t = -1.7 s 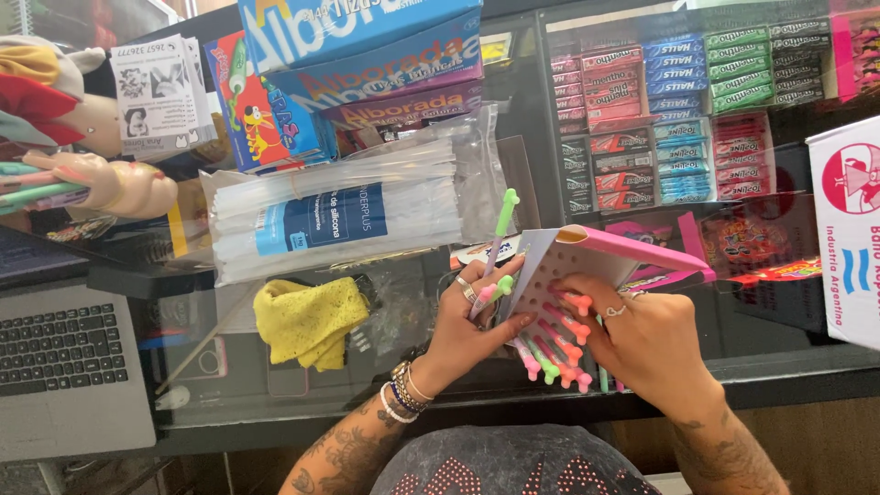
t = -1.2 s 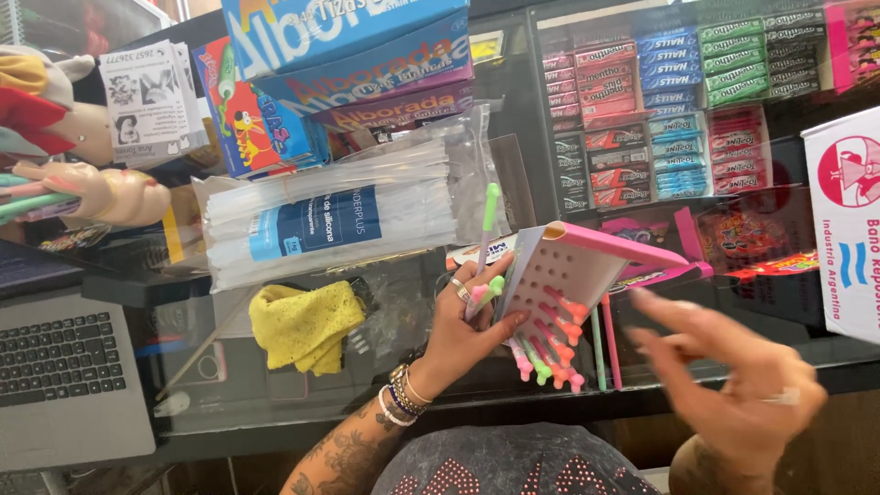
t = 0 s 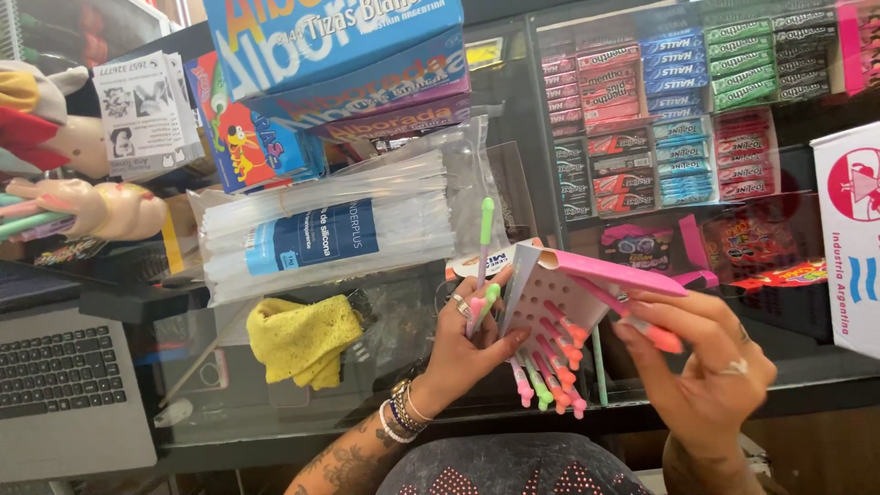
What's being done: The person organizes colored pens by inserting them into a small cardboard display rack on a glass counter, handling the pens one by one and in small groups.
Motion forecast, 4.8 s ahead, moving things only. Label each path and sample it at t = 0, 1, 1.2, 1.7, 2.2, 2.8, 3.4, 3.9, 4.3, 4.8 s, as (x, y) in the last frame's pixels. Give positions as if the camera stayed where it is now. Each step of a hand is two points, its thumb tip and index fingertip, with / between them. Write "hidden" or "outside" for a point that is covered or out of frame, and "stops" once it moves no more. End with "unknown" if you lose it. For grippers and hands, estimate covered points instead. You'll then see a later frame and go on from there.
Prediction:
pink cardboard pen display rack: (564, 300) (563, 296) (562, 294) (563, 268) (567, 208) (563, 213) (563, 213) (563, 213) (564, 198) (557, 192)
pink pen with orange cap: (630, 313) (578, 301) (578, 303) (579, 283) (581, 210) (581, 202) (581, 202) (581, 202) (580, 190) (576, 181)
mint pen with pink cap: (600, 366) (600, 366) (600, 366) (600, 366) (600, 366) (612, 337) (726, 346) (675, 294) (645, 291) (622, 274)
lilac pen with green cap: (484, 245) (484, 245) (484, 244) (475, 230) (471, 202) (434, 231) (461, 241) (491, 227) (491, 215) (489, 210)
mint pen with green cap: (487, 302) (491, 295) (489, 296) (487, 279) (489, 240) (434, 292) (446, 303) (500, 282) (490, 272) (489, 267)
lilac pen with pink cap: (474, 315) (477, 311) (475, 310) (472, 299) (475, 260) (424, 305) (435, 313) (483, 298) (476, 282) (475, 277)
left hand: (525, 329)/(509, 267) (524, 328)/(508, 266) (528, 332)/(508, 269) (533, 315)/(506, 261) (531, 276)/(497, 257) (453, 299)/(467, 267) (469, 312)/(490, 286) (521, 298)/(524, 272) (518, 292)/(518, 265) (515, 287)/(513, 259)
right hand: (622, 319)/(643, 313) (571, 292)/(595, 302) (571, 292)/(582, 296) (592, 286)/(591, 262) (637, 256)/(632, 216) (609, 346)/(625, 348) (690, 301)/(691, 287) (636, 274)/(646, 256) (601, 280)/(611, 278) (583, 273)/(594, 268)

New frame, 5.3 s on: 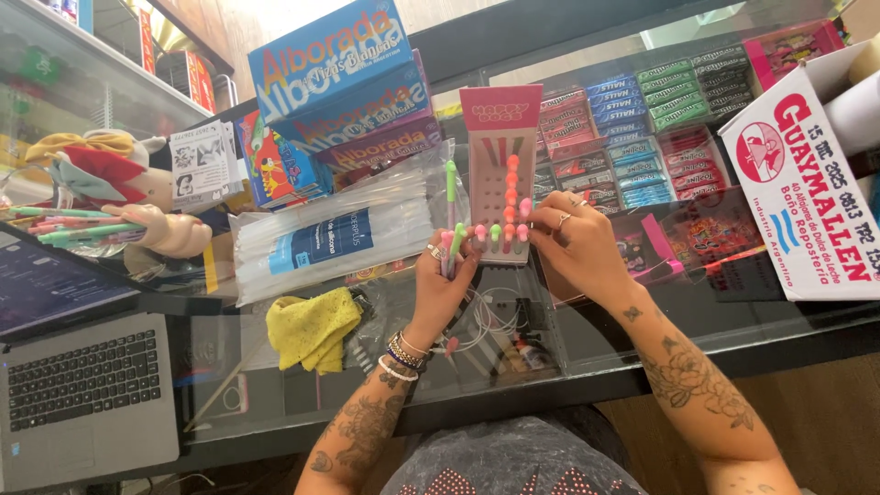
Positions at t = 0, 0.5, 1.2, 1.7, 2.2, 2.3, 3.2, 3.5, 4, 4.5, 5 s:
lilac pen with green cap: (451, 195) (450, 195) (450, 196) (446, 199) (438, 201) (439, 201) (537, 287) (526, 293) (533, 293) (560, 317) (563, 349)
mint pen with green cap: (457, 241) (460, 241) (459, 241) (454, 245) (443, 248) (443, 248) (491, 310) (502, 299) (506, 297) (538, 305) (646, 214)
lilac pen with pink cap: (445, 250) (448, 249) (447, 252) (440, 255) (429, 257) (428, 259) (468, 315) (478, 309) (484, 305) (491, 320) (508, 321)
left hand: (477, 260)/(476, 235) (477, 259)/(476, 236) (479, 258)/(479, 231) (470, 263)/(474, 234) (457, 257)/(466, 233) (455, 259)/(465, 233) (483, 343)/(510, 354) (492, 323)/(503, 321) (486, 322)/(499, 315) (499, 333)/(514, 344) (508, 341)/(544, 319)
right hand: (529, 232)/(529, 228) (529, 234)/(530, 225) (530, 232)/(535, 228) (533, 231)/(538, 225) (535, 229)/(537, 225) (534, 232)/(534, 224) (540, 292)/(540, 285) (537, 290)/(537, 280) (508, 313)/(515, 277) (523, 309)/(537, 297) (686, 211)/(721, 183)

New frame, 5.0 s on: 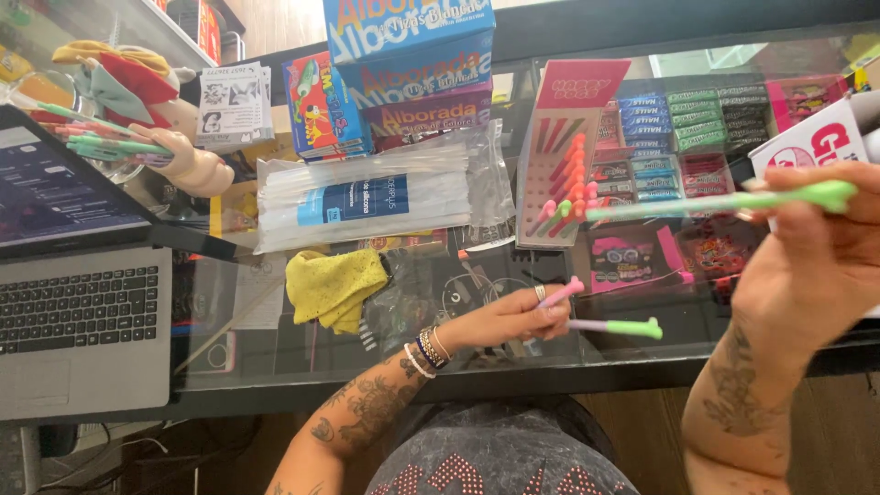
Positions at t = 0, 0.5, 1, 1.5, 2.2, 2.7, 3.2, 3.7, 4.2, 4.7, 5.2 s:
lilac pen with green cap: (612, 327) (609, 324) (606, 317) (606, 313) (579, 275) (700, 277) (659, 275) (636, 280) (623, 274) (633, 276) (623, 276)
mint pen with green cap: (718, 203) (560, 177) (555, 190) (562, 196) stops
lilac pen with pink cap: (557, 296) (554, 293) (551, 288) (548, 285) (518, 281) (454, 219) (515, 179) (544, 185) (545, 184) (546, 186) (550, 196)
left hand: (559, 313)/(590, 299) (555, 307)/(593, 286) (551, 300)/(588, 278) (555, 297)/(577, 302) (514, 256)/(534, 296) (456, 212)/(484, 213) (523, 185)/(520, 189) (552, 196)/(541, 195) (554, 198)/(536, 196) (550, 201)/(533, 196) (534, 217)/(539, 204)
right hand: (782, 194)/(817, 173) (553, 166)/(568, 149) (554, 183)/(563, 158) (577, 192)/(568, 170) (681, 256)/(624, 214) (748, 271)/(723, 264) (697, 264)/(671, 261) (672, 267)/(646, 266) (642, 272)/(633, 266) (648, 272)/(635, 256) (622, 282)/(621, 254)

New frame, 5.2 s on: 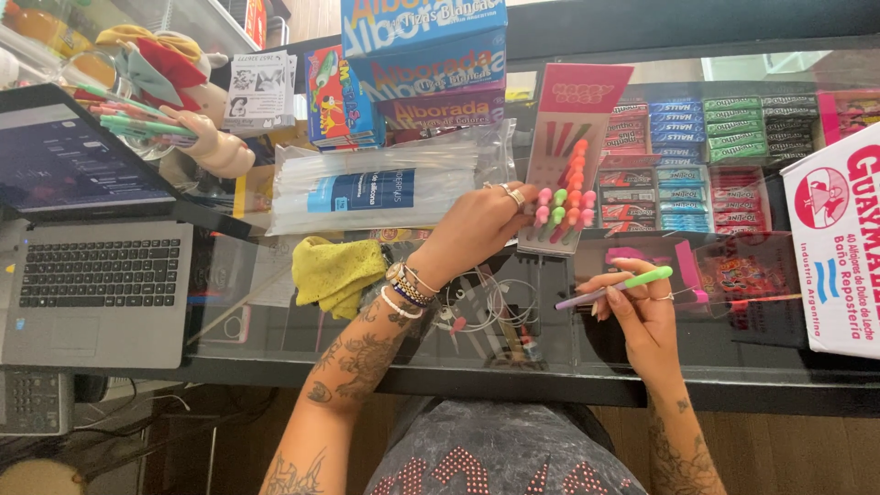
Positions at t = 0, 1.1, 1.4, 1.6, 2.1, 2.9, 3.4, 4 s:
lilac pen with green cap: (616, 287) (646, 245) (614, 228) (614, 232) (611, 223) (601, 230) (660, 218) (541, 259)
left hand: (527, 220)/(533, 207) (528, 237)/(519, 179) (528, 244)/(527, 187) (529, 240)/(532, 188) (532, 242)/(542, 200) (533, 240)/(545, 198) (530, 241)/(541, 201) (520, 272)/(520, 232)
right hand: (614, 293)/(617, 264) (634, 248)/(640, 233) (604, 233)/(611, 222) (606, 234)/(613, 224) (592, 238)/(605, 231) (585, 238)/(595, 237) (620, 232)/(634, 225) (548, 282)/(536, 269)

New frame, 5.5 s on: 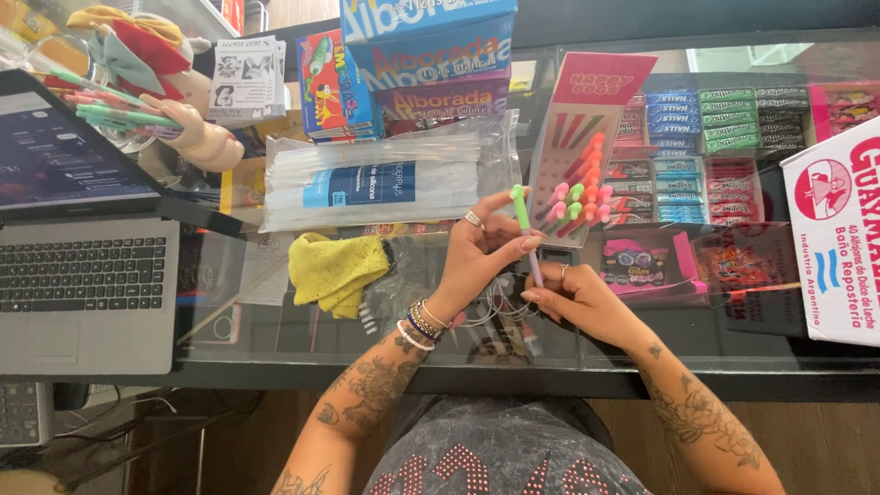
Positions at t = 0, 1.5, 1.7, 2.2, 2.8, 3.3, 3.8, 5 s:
lilac pen with green cap: (527, 234) (536, 253) (532, 238) (545, 261) (557, 266) (529, 242) (515, 218) (509, 210)
left hand: (536, 245)/(521, 190) (498, 221)/(522, 217) (505, 229)/(526, 226) (500, 225)/(525, 226) (520, 238)/(531, 228) (535, 250)/(534, 229) (514, 230)/(511, 229) (511, 224)/(509, 226)
right hand: (526, 292)/(535, 306) (528, 296)/(521, 297) (530, 282)/(525, 296) (532, 295)/(522, 296) (533, 297)/(520, 295) (524, 288)/(535, 313) (589, 203)/(573, 184) (587, 173)/(573, 156)

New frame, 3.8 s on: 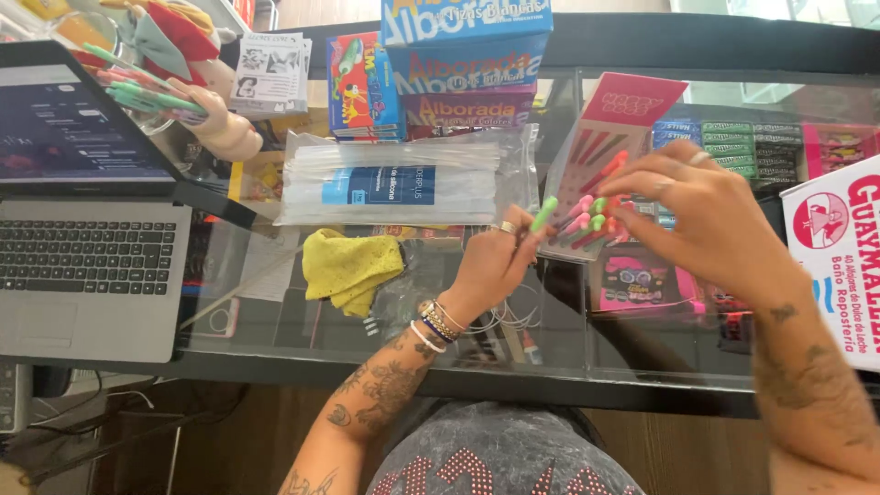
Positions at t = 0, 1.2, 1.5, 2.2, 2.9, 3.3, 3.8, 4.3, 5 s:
lilac pen with green cap: (536, 226) (531, 217) (521, 199) (601, 158) (596, 178) (595, 176) hidden hidden (589, 203)
mint pen with green cap: (597, 208) (591, 199) (719, 218) (669, 294) (667, 282) (665, 282) (656, 282) (654, 279) (641, 160)
left hand: (537, 236)/(531, 236) (534, 231)/(529, 233) (527, 214)/(526, 208) (614, 169)/(631, 130) (608, 184)/(617, 159) (605, 183)/(617, 156) (603, 197)/(633, 169) (610, 203)/(603, 203) (549, 231)/(556, 206)
right hand: (616, 213)/(601, 195) (616, 186)/(605, 168) (827, 177)/(792, 154) (725, 264)/(710, 254) (693, 259)/(694, 246) (688, 262)/(718, 244) (679, 267)/(715, 263) (682, 266)/(717, 264) (657, 155)/(692, 144)

